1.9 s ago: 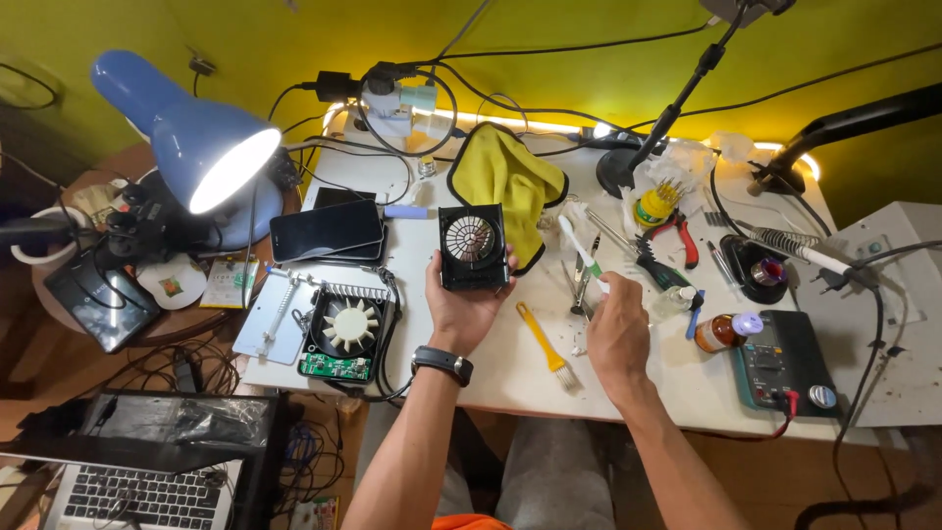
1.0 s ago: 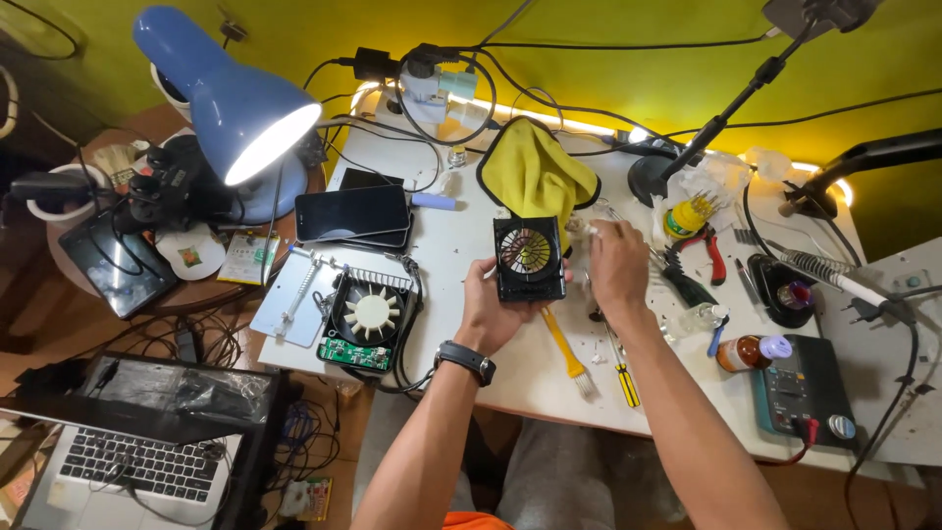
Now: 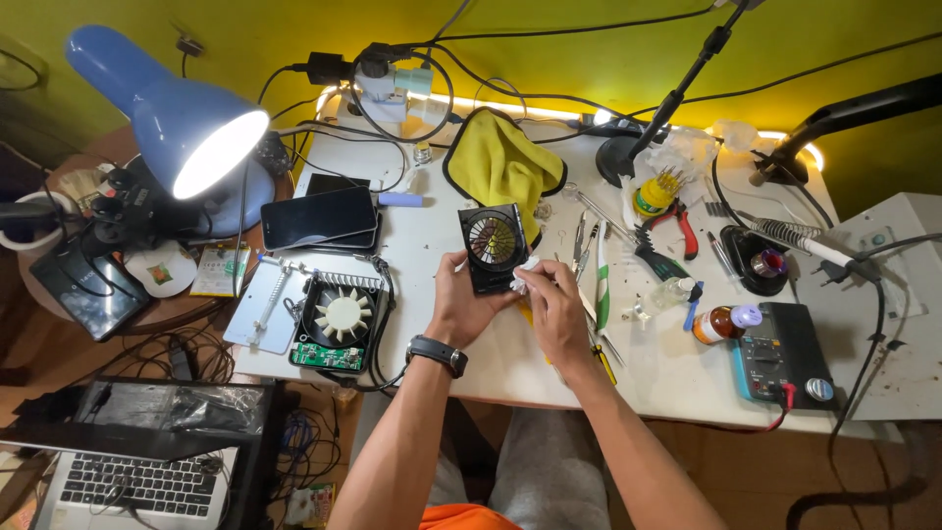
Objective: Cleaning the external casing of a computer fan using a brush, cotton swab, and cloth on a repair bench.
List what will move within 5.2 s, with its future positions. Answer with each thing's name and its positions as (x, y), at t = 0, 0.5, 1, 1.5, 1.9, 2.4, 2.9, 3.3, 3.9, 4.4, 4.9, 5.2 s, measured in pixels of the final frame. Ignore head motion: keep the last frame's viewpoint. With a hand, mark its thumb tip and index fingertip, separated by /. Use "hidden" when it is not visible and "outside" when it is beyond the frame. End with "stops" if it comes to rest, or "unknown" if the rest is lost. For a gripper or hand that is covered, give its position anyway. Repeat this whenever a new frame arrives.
black fan casing with round grille: (495, 247) (495, 246) (517, 239) (534, 236) (537, 235) (542, 238) (530, 231) (526, 224) (529, 227) (523, 221) (517, 215) (524, 225)
crumpled white tissue: (524, 277) (556, 281) (544, 286) (532, 290) stops
metal tweezers: (608, 346) (608, 346) (608, 346) (608, 346) (608, 346) (608, 346) (608, 346) (608, 346) (608, 346) (608, 346) (605, 325) (604, 312)
left hand: (467, 251)/(491, 243) (466, 246)/(495, 238) (485, 251)/(502, 243) (504, 250)/(515, 234) (506, 259)/(509, 235) (514, 263)/(516, 235) (499, 255)/(503, 234) stops
right hand: (532, 283)/(515, 269) (567, 278)/(551, 275) (533, 287)/(538, 262) (559, 279)/(578, 258) (557, 277)/(576, 257) (553, 277)/(558, 271) (565, 276)/(576, 258) (563, 279)/(570, 267) (562, 280)/(570, 269) (561, 282)/(570, 268) (587, 305)/(587, 290) (587, 316)/(591, 302)

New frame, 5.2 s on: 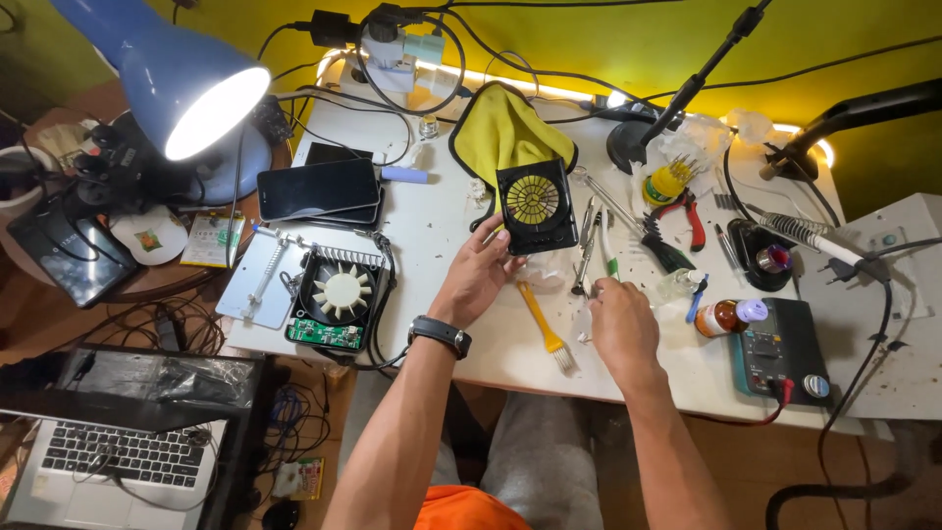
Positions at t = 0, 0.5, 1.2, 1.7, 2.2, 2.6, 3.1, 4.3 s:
black fan casing with round grille: (536, 208) (545, 221) (550, 222) (550, 221) (538, 210) (536, 208) (523, 211) (511, 225)
metal tweezers: (618, 301) (618, 276) (593, 243) (595, 248) (614, 283) (625, 269) hidden (599, 286)
left hand: (505, 234)/(507, 212) (507, 237)/(511, 215) (509, 238)/(518, 216) (510, 238)/(518, 216) (504, 231)/(510, 206) (502, 235)/(506, 206) (496, 233)/(498, 206) (482, 217)/(499, 208)
right hand: (594, 304)/(598, 289) (627, 261)/(628, 260) (601, 244)/(624, 225) (605, 250)/(626, 238) (618, 283)/(644, 268) (622, 283)/(633, 266) (584, 284)/(593, 270) (543, 270)/(544, 251)

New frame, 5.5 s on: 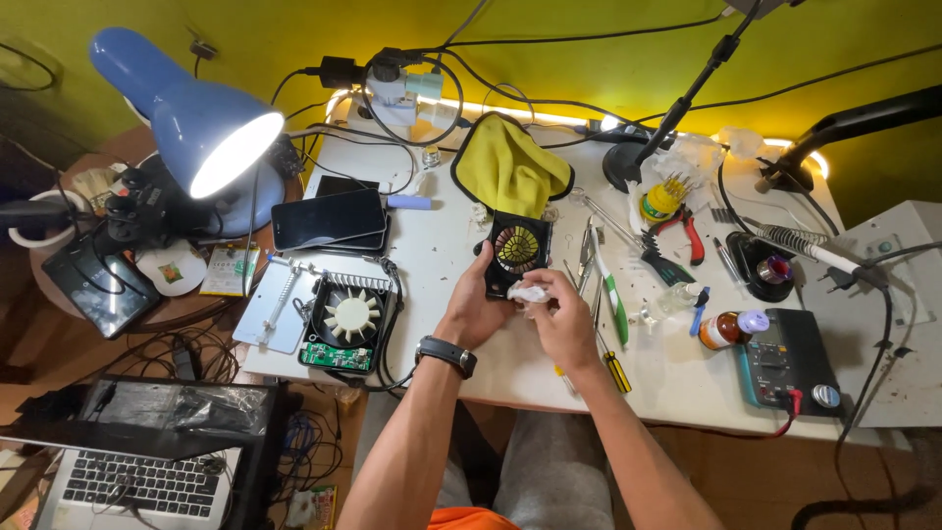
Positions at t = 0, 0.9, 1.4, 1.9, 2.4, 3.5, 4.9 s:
black fan casing with round grille: (517, 256) (537, 262) (530, 261) (516, 281) (537, 275) stops
crumpled white tissue: (530, 293) (603, 279) (569, 310) (556, 305) (571, 292) (608, 295) (597, 282)
left hand: (490, 234)/(525, 245) (520, 290)/(522, 232) (524, 279)/(523, 254) (515, 300)/(510, 285) (496, 269)/(505, 251) stops
right hand: (529, 295)/(525, 275) (613, 284)/(609, 266) (561, 307)/(568, 296) (551, 304)/(552, 294) (576, 297)/(568, 288) (625, 296)/(615, 292) (596, 281)/(595, 260)

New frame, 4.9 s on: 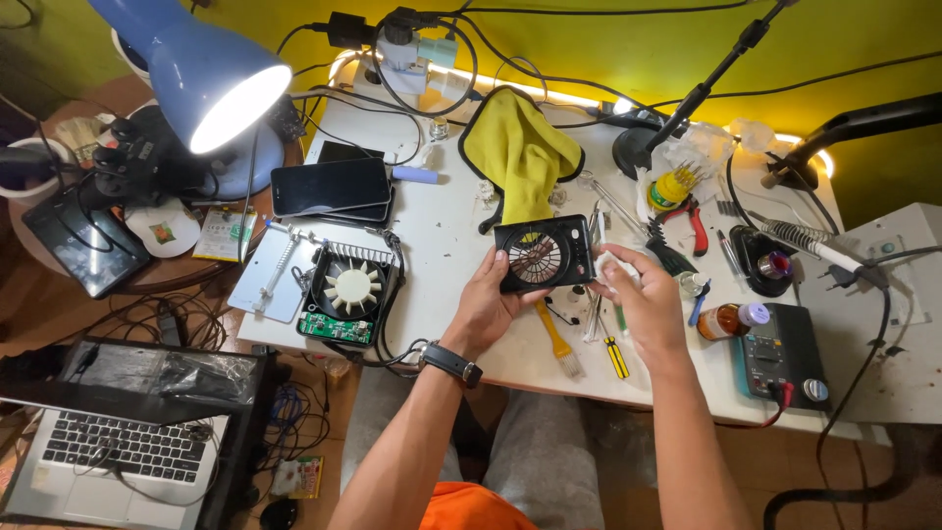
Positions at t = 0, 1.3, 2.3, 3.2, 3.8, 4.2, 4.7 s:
crumpled white tissue: (611, 268) (588, 247) (577, 261) (595, 251) (577, 254) (574, 262) (585, 257)
left hand: (501, 253)/(509, 233) (509, 253)/(516, 231) (506, 252)/(515, 229) (508, 256)/(519, 241) (507, 255)/(515, 235) (507, 252)/(515, 233) (517, 259)/(530, 243)
right hand: (609, 266)/(608, 246) (589, 237)/(594, 237) (574, 256)/(578, 254) (582, 248)/(580, 240) (567, 252)/(566, 244) (573, 266)/(564, 257) (577, 260)/(573, 250)

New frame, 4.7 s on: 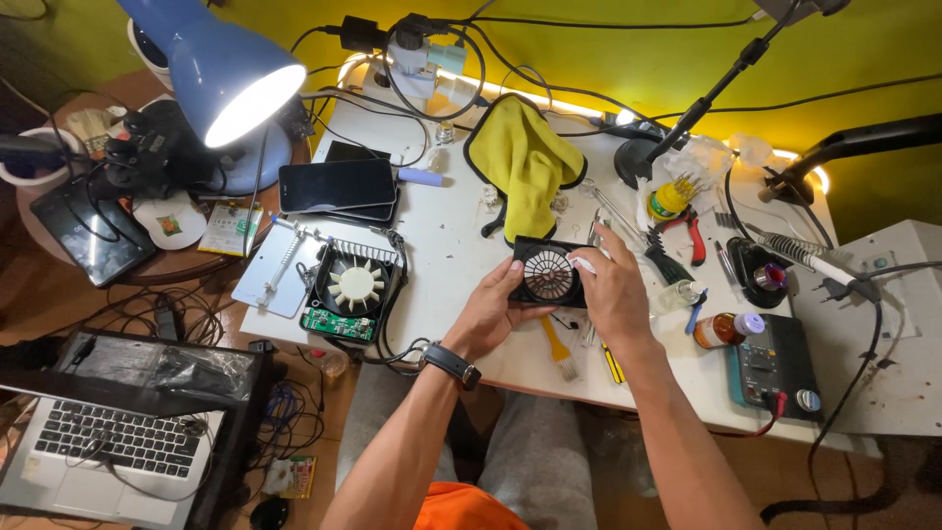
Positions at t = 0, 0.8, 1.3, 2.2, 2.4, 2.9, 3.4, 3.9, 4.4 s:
black fan casing with round grille: (552, 274) (551, 273) (552, 275) (540, 259) (535, 267) stops
crumpled white tissue: (586, 264) (572, 252) (587, 261) (586, 287) (581, 289) (575, 278) (570, 270) (567, 261) (598, 282)
left hand: (519, 263)/(532, 248) (523, 261)/(539, 246) (520, 261)/(535, 247) (516, 255)/(520, 238) (496, 247)/(524, 243) (499, 249)/(524, 250) (503, 248)/(525, 252) (508, 250)/(530, 257) (497, 249)/(523, 252)
right hand: (578, 265)/(574, 256) (554, 245)/(554, 241) (563, 256)/(564, 252) (571, 270)/(573, 268) (555, 276)/(558, 271) (562, 269)/(567, 262) (560, 265)/(562, 259) (559, 259)/(564, 256) (586, 271)/(588, 265)

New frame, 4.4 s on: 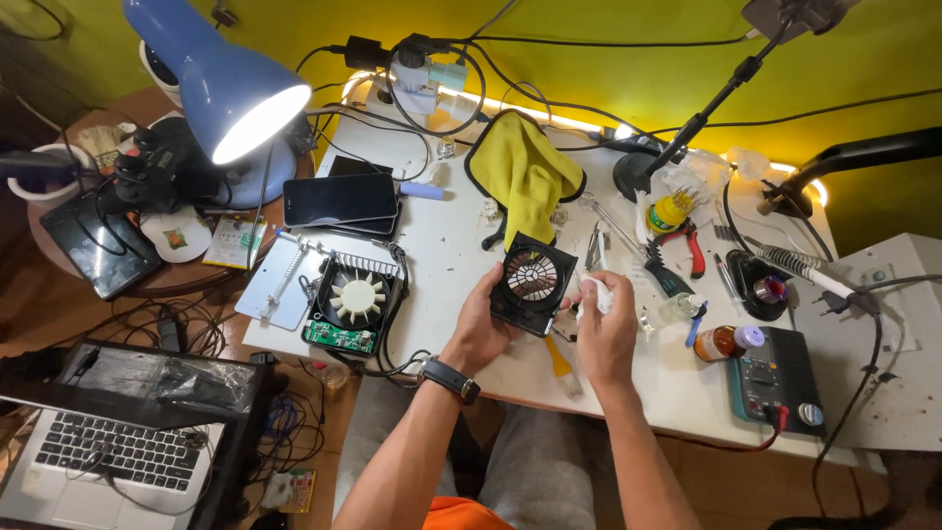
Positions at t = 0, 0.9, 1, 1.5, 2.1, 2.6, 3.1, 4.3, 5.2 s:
black fan casing with round grille: (531, 284) (533, 278) (535, 280) (538, 279) (535, 282) (535, 287) (536, 289) (520, 296) (548, 310)
crumpled white tissue: (598, 294) (572, 305) (553, 305) (532, 292) (527, 301) (585, 283) (546, 299) (543, 271) (572, 284)
left hand: (498, 262)/(524, 265) (501, 268)/(524, 272) (501, 269)/(523, 276) (509, 268)/(539, 282) (501, 263)/(537, 278) (503, 266)/(542, 278) (506, 273)/(538, 283) (515, 289)/(535, 278) (514, 275)/(522, 266)
right hand: (586, 283)/(588, 278) (560, 298)/(564, 284) (539, 299)/(537, 287) (517, 288)/(519, 280) (526, 304)/(516, 294) (574, 279)/(571, 270) (532, 302)/(528, 290) (535, 266)/(541, 263) (571, 280)/(566, 259)

